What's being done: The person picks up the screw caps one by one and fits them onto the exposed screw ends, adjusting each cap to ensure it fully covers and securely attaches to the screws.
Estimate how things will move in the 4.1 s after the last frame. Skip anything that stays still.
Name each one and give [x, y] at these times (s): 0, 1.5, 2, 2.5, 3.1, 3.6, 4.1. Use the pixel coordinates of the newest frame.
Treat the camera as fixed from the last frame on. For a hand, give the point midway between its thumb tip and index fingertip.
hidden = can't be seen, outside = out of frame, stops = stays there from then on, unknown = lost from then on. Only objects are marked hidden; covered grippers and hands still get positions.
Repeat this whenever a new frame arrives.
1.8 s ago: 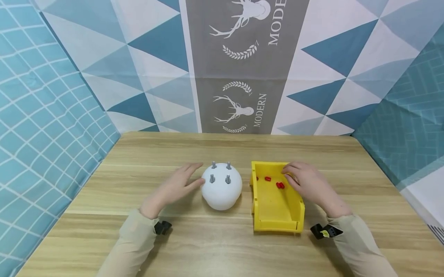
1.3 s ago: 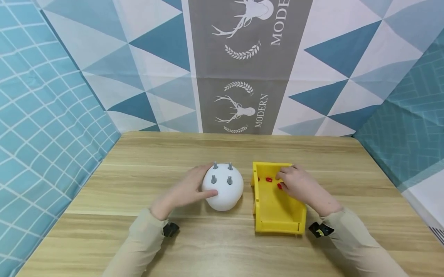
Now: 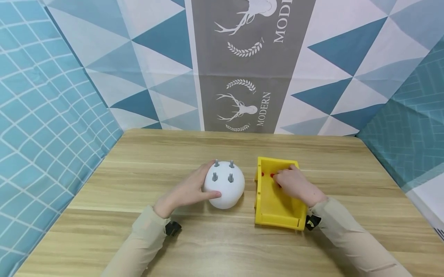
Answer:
small red screw cap: hidden [281, 178] [276, 174] [275, 174] [267, 172] [260, 172] [251, 168]
right hand: [277, 186] [275, 184] [271, 176] [270, 174] [262, 173] [254, 172] [246, 168]

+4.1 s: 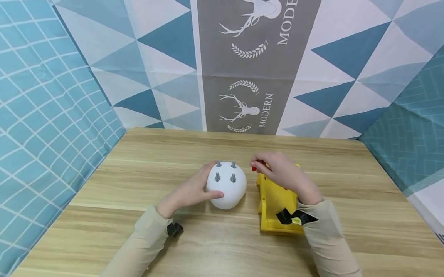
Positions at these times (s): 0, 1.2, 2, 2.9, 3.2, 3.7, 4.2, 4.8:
small red screw cap: [254, 168] [235, 163] [223, 160] [218, 158] stops
right hand: [248, 168] [231, 165] [220, 162] [213, 159] [212, 158] [212, 158] [212, 158] [213, 162]

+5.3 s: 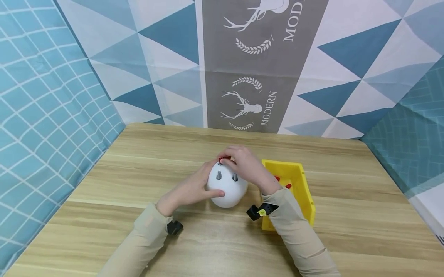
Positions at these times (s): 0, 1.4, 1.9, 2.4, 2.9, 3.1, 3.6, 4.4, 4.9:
right hand: [214, 160] [227, 156] [248, 156] [263, 163] [263, 171] [263, 177] [266, 181] [269, 186] [270, 185]

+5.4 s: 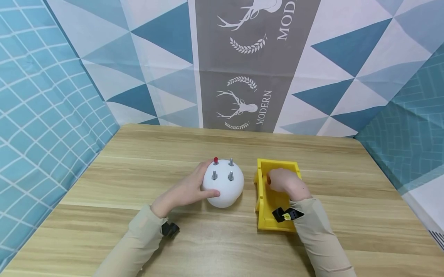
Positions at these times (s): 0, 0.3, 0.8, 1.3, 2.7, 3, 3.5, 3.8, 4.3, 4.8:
small red screw cap: [269, 181] [269, 181] [272, 177] [273, 170] [256, 161] [249, 161] [239, 157] [235, 157] stops
right hand: [269, 186] [271, 185] [272, 184] [269, 175] [250, 166] [243, 166] [232, 162] [228, 162] stops

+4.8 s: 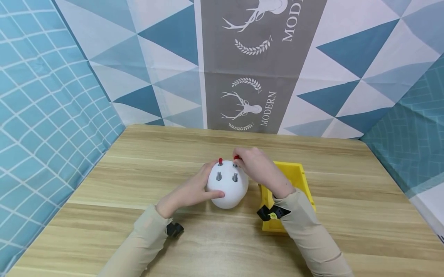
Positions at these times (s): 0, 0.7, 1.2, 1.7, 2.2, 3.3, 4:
right hand: [230, 164] [230, 164] [229, 166] [229, 166] [231, 167] [247, 167] [268, 166]

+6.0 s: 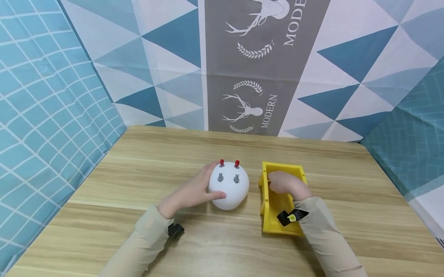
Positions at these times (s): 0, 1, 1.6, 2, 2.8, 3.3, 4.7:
right hand: [268, 187] [266, 186] [267, 186] [267, 186] [269, 189] [269, 187] [267, 174]

